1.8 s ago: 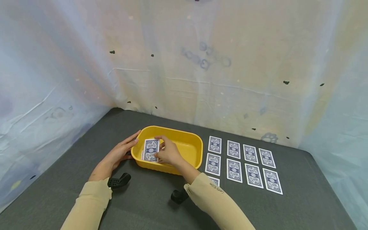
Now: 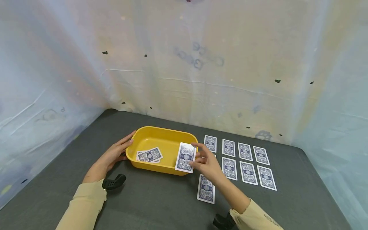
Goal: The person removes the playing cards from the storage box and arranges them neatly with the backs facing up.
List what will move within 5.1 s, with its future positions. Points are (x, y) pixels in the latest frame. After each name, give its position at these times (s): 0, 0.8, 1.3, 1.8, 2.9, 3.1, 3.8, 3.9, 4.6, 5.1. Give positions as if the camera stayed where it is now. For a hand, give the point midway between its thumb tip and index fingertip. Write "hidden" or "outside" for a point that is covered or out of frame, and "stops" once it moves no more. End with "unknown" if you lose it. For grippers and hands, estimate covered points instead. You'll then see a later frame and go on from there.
blue-backed playing card: (186, 158) (204, 166) (215, 174) (224, 182) (230, 192) stops
right hand: (188, 154) (205, 164) (216, 171) (225, 179) (229, 187) (229, 187) (229, 195) (229, 195) (229, 196) (224, 191)

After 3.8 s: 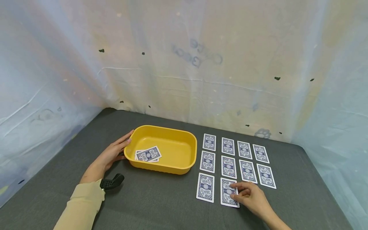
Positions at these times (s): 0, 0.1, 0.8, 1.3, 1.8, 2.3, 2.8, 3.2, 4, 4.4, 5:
right hand: (228, 194) (228, 194) (228, 195) (223, 190) (214, 181) (206, 173) (197, 164) (189, 157) (171, 150) (165, 150) (156, 148)

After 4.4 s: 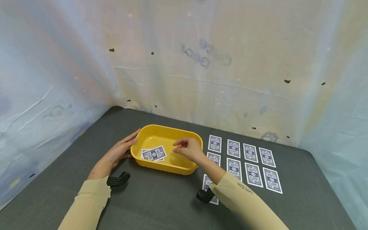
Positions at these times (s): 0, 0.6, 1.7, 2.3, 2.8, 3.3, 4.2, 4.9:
blue-backed playing card: (155, 153) (155, 153) (154, 155) (158, 156) (162, 155) (170, 156) (186, 152) (204, 160)
right hand: (171, 149) (162, 148) (155, 157) (161, 155) (166, 154) (172, 149) (190, 147) (208, 156)

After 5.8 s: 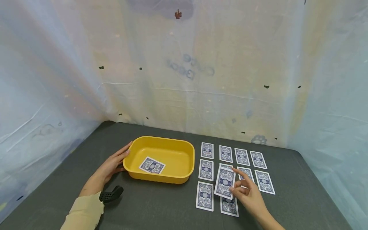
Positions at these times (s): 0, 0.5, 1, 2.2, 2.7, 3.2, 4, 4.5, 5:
blue-backed playing card: (225, 183) (238, 193) (249, 200) (252, 206) stops
right hand: (228, 180) (243, 190) (254, 197) (252, 205) (249, 205) (231, 186) (196, 160) (176, 151) (159, 153)

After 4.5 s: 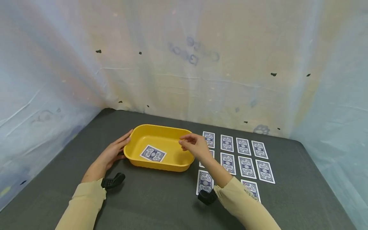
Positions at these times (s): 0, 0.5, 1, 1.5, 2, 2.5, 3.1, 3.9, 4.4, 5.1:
blue-backed playing card: (153, 154) (153, 154) (153, 154) (151, 154) (154, 153) (161, 151) (170, 146) (178, 142) (189, 144) (208, 154)
right hand: (177, 141) (159, 143) (150, 151) (152, 154) (154, 154) (160, 146) (169, 141) (179, 137) (190, 140) (209, 148)

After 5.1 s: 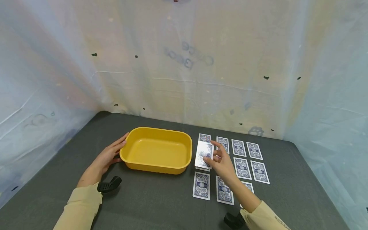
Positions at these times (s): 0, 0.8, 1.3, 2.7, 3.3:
blue-backed playing card: (204, 155) (226, 165) (236, 173) (265, 191) (268, 196)
right hand: (205, 150) (226, 161) (237, 168) (265, 185) (267, 189)

